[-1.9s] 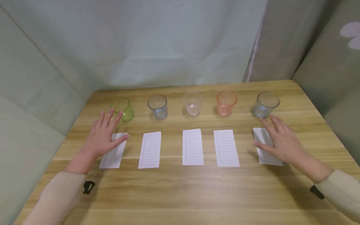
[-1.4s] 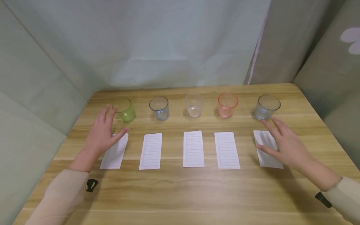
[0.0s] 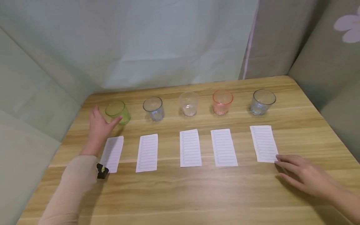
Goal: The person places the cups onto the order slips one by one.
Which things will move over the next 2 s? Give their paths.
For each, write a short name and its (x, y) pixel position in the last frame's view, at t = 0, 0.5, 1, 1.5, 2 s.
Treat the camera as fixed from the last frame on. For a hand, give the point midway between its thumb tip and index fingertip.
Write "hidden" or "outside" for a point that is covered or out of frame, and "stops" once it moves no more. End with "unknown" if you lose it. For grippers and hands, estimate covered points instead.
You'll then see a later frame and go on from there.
green glass cup: (118, 112) (118, 112) (118, 113) (115, 113) (108, 101)
left hand: (102, 110) (106, 110) (109, 110) (104, 109) (98, 100)

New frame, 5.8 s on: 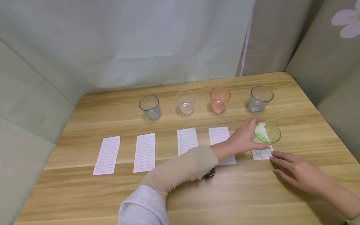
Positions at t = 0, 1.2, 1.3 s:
left hand: (259, 133) (218, 115) (210, 111)
right hand: (265, 166) (237, 162) (234, 161)

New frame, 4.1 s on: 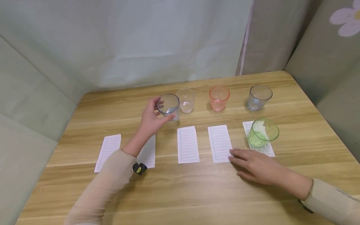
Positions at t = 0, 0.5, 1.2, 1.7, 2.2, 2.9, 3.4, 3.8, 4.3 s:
blue glass cup: (169, 108) (193, 114) (213, 126) (221, 134) stops
left hand: (162, 106) (186, 113) (206, 125) (215, 133) (216, 134) (213, 134) (197, 133) (184, 143) (179, 167)
right hand: (227, 166) (227, 168) (226, 170) (227, 170) (226, 169) (224, 170) (218, 166) (211, 145) (199, 111)

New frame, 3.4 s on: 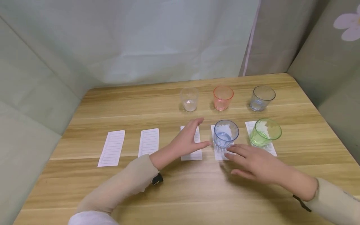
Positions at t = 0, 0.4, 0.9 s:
left hand: (201, 131) (188, 140) (182, 163)
right hand: (222, 163) (216, 142) (204, 108)

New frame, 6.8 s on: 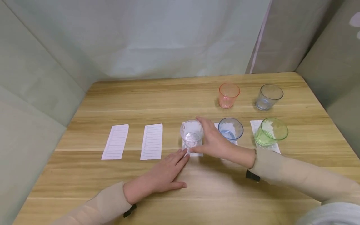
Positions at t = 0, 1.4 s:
left hand: (182, 170) (153, 162)
right hand: (187, 132) (222, 81)

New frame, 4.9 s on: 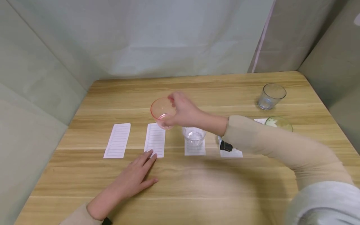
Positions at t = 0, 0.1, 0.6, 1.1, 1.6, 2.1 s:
pink glass cup: hidden (160, 116) (148, 127) (147, 133) stops

